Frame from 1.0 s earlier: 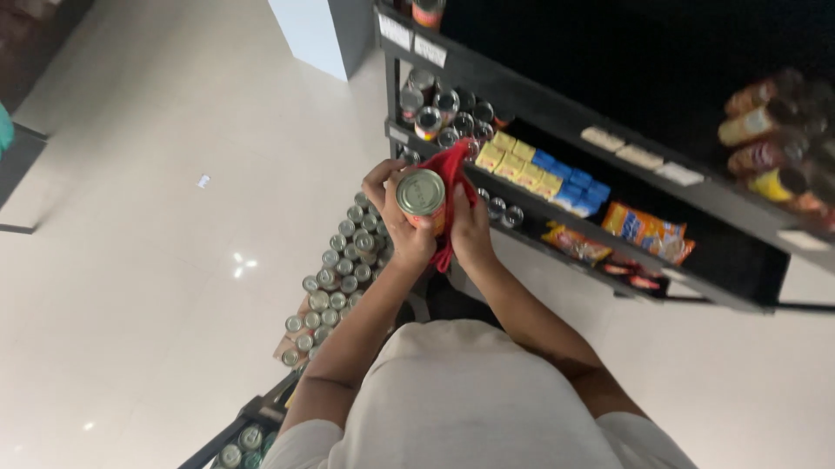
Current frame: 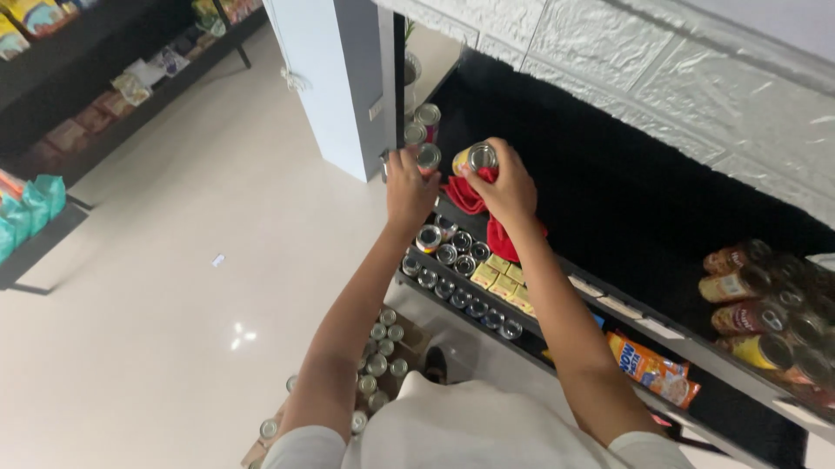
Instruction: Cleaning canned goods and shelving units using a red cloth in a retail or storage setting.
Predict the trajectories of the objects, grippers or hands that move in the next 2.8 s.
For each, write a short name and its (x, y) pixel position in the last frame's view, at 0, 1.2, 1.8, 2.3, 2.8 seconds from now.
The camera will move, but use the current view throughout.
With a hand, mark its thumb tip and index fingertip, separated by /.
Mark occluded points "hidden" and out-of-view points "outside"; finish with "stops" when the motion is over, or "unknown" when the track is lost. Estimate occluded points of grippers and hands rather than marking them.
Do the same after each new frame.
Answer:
red cloth: (480, 208) (457, 180) (372, 342) (356, 422) (339, 410)
can with orange-yellow label: (475, 160) (436, 145) hidden hidden hidden
left hand: (439, 178)/(419, 158) (418, 193)/(415, 165) (342, 344)/(350, 336) (327, 406)/(347, 397) (307, 412)/(319, 402)
right hand: (463, 173)/(486, 146) (462, 159)/(460, 146) (390, 304)/(394, 303) (342, 415)/(341, 396) (338, 391)/(336, 381)

